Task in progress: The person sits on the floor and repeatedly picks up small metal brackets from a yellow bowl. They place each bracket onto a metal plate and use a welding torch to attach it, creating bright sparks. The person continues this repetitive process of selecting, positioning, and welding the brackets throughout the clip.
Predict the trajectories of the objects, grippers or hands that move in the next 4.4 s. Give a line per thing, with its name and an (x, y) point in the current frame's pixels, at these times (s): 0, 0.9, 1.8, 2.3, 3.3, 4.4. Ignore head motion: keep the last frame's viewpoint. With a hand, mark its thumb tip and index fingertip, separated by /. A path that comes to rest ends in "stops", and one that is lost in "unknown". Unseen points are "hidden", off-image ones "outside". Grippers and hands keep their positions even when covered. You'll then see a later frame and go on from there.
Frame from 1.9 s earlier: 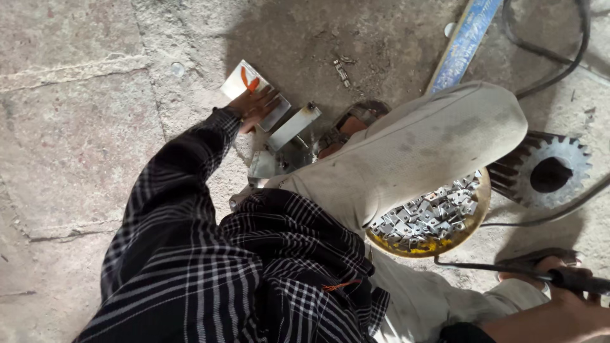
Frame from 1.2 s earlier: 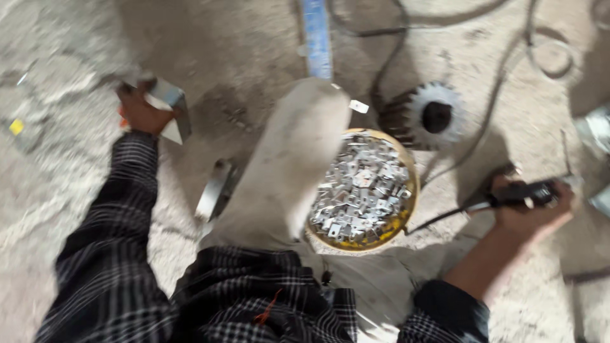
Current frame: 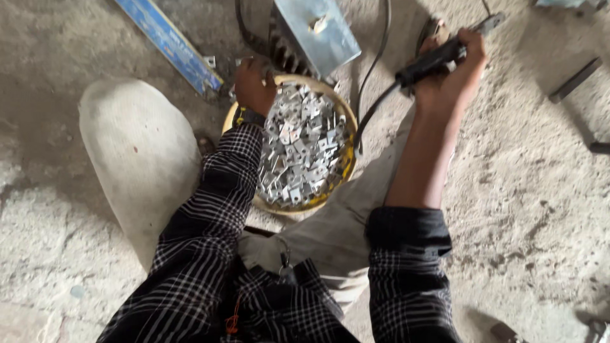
black welding electrode holder: (443, 55) (425, 62) (329, 40) (324, 43) (321, 51) (317, 48)
small metal bracket with hole: hidden hidden (302, 26) (292, 16) hidden hidden
left hand: (276, 72)/(271, 65) (298, 129)/(296, 130) (300, 32)/(293, 36) (288, 24)/(287, 32) (292, 30)/(290, 35) (291, 30)/(289, 33)
right hand: (471, 33)/(459, 37) (436, 45)/(430, 48) (304, 57)/(349, 33) (297, 66)/(337, 30) (293, 73)/(327, 31) (291, 73)/(325, 29)

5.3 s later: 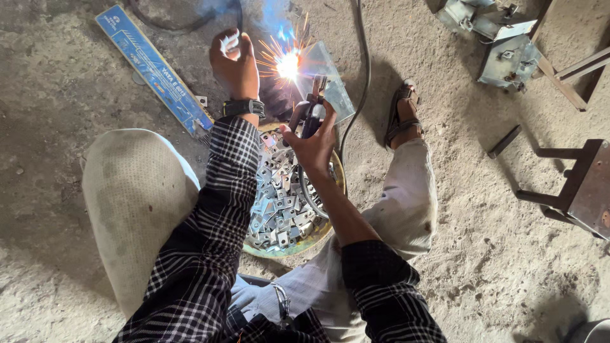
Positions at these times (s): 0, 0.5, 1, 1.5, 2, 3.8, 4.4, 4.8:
black welding electrode holder: (313, 112) (311, 112) (309, 110) (311, 113) (470, 117) (415, 128) (421, 88) (411, 92)
orange-handled pliers: hidden hidden hidden hidden (325, 72) (245, 163) hidden hidden
small metal bracket with hole: hidden hidden hidden hidden (321, 79) (368, 130) stops
left hand: (244, 35)/(236, 32) (226, 13)/(220, 6) (227, 15)/(222, 10) (233, 18)/(228, 13) (342, 121)/(350, 102) (286, 181)/(277, 161) (281, 145)/(276, 132) (293, 73)/(288, 73)
right hand: (282, 127)/(321, 101) (280, 128)/(314, 97) (280, 124)/(317, 98) (284, 118)/(323, 92) (454, 101)/(493, 117) (438, 104)/(476, 105) (406, 87)/(445, 77) (394, 95)/(428, 87)

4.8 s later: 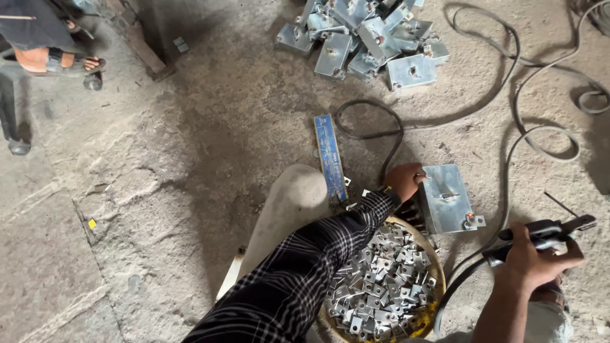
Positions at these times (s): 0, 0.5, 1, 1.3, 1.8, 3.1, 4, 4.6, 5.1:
black welding electrode holder: (539, 235) (512, 238) (474, 211) (454, 204) (443, 199) (439, 197) (438, 207) (439, 202) (432, 203)
small metal bracket with hole: (419, 177) (427, 187) (427, 176) (427, 169) (427, 167) hidden hidden (429, 166) (429, 166)
left hand: (423, 179)/(419, 177) (426, 197)/(423, 185) (425, 184)/(415, 183) (419, 175)/(413, 176) (419, 174)/(412, 176) (414, 176)/(408, 176) (408, 177)/(406, 176) (413, 165)/(406, 167) (401, 217)/(397, 214)
right hand: (517, 231)/(561, 239) (486, 230)/(539, 238) (448, 208)/(495, 211) (427, 205)/(472, 203) (415, 202)/(458, 193) (410, 199)/(454, 187) (414, 199)/(461, 193) (412, 202)/(444, 202) (404, 201)/(437, 201)

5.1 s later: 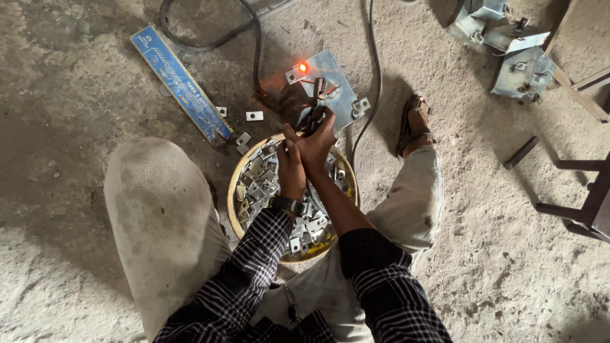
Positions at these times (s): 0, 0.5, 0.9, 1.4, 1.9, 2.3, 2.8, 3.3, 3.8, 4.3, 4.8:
black welding electrode holder: (313, 112) (311, 114) (309, 115) (309, 114) (308, 114) (354, 96) (459, 137) (481, 153) (490, 162) (478, 161) (459, 127)
orange-handled pliers: hidden hidden hidden hidden hidden hidden (304, 151) (312, 109) (399, 86) (310, 87) (108, 81)
galvanized box-shaped metal plate: (326, 89) (326, 89) (326, 89) (326, 89) (326, 89) (326, 89) (324, 87) (371, 73) (494, 73) (541, 182) (541, 182)
small metal bracket with hole: (361, 106) (361, 106) (361, 106) (361, 106) (361, 106) (361, 106) (345, 103) hidden hidden hidden hidden
small metal bracket with hole: (295, 74) (295, 74) (295, 74) (295, 74) (295, 74) (295, 74) (278, 67) (319, 19) (485, 31) hidden hidden
left hand: (291, 140)/(288, 136) (291, 141)/(287, 138) (290, 142)/(293, 146) (290, 141)/(292, 142) (288, 140)/(292, 141) (281, 137)/(292, 133) (290, 120)/(300, 126) (317, 72)/(319, 78) (431, 43)/(426, 41) (354, 75)/(346, 69) (148, 46)/(151, 20)
right hand: (286, 123)/(317, 108) (287, 124)/(318, 108) (285, 125)/(316, 107) (286, 124)/(314, 106) (285, 124)/(316, 106) (331, 104)/(365, 93) (482, 125)/(472, 131) (510, 145)/(492, 150) (516, 156)/(499, 156) (510, 157)/(490, 164) (468, 114)/(466, 120)

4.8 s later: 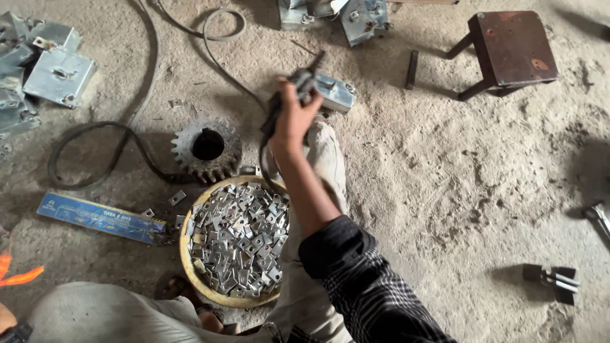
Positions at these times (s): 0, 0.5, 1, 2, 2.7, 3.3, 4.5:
black welding electrode holder: (294, 93) (209, 109) (279, 118) (203, 145) (259, 109) (263, 104) (263, 91)
orange-handled pliers: (11, 272) (64, 269) (69, 267) hidden hidden outside hidden
left hand: (20, 232)/(18, 214) (49, 250)/(52, 243) (56, 242)/(63, 229) outside outside outside unknown
right hand: (281, 83)/(300, 83) (189, 118)/(225, 94) (261, 121)/(285, 105) (194, 145)/(191, 135) (243, 91)/(241, 95) (253, 78)/(251, 87) (251, 77)/(265, 70)

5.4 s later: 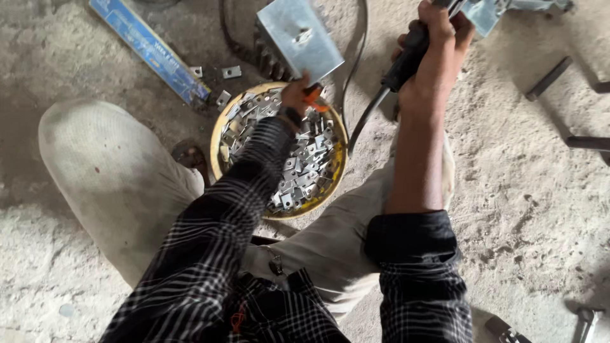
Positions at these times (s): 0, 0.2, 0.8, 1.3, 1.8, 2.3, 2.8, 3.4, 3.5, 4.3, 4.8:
black welding electrode holder: (413, 48) (399, 59) (392, 63) (372, 52) (311, 62) (294, 62) (292, 65) (289, 65) (288, 65) (287, 72) (290, 74)
orange-handled pliers: (314, 97) (314, 116) (248, 132) hidden hidden hidden hidden hidden hidden hidden hidden
small metal bracket with hole: hidden hidden hidden (276, 106) (280, 81) (284, 52) (279, 49) (273, 47) (273, 48) hidden hidden
left hand: (305, 74)/(310, 76) (313, 88)/(314, 94) (273, 133)/(273, 133) (272, 112)/(268, 103) (263, 48)/(263, 43) (274, 59)/(272, 61) (274, 57)/(272, 59) (269, 57)/(269, 60) (268, 56)/(269, 58) (268, 62)/(264, 67) (268, 69)/(265, 74)
right hand: (428, 16)/(442, 14) (418, 19)/(428, 18) (419, 18)/(414, 17) (367, 34)/(392, 24) (296, 66)/(327, 49) (269, 79)/(316, 53) (268, 84)/(307, 55) (268, 84)/(306, 55) (267, 84)/(304, 55) (270, 88)/(300, 58) (271, 90)/(309, 57)

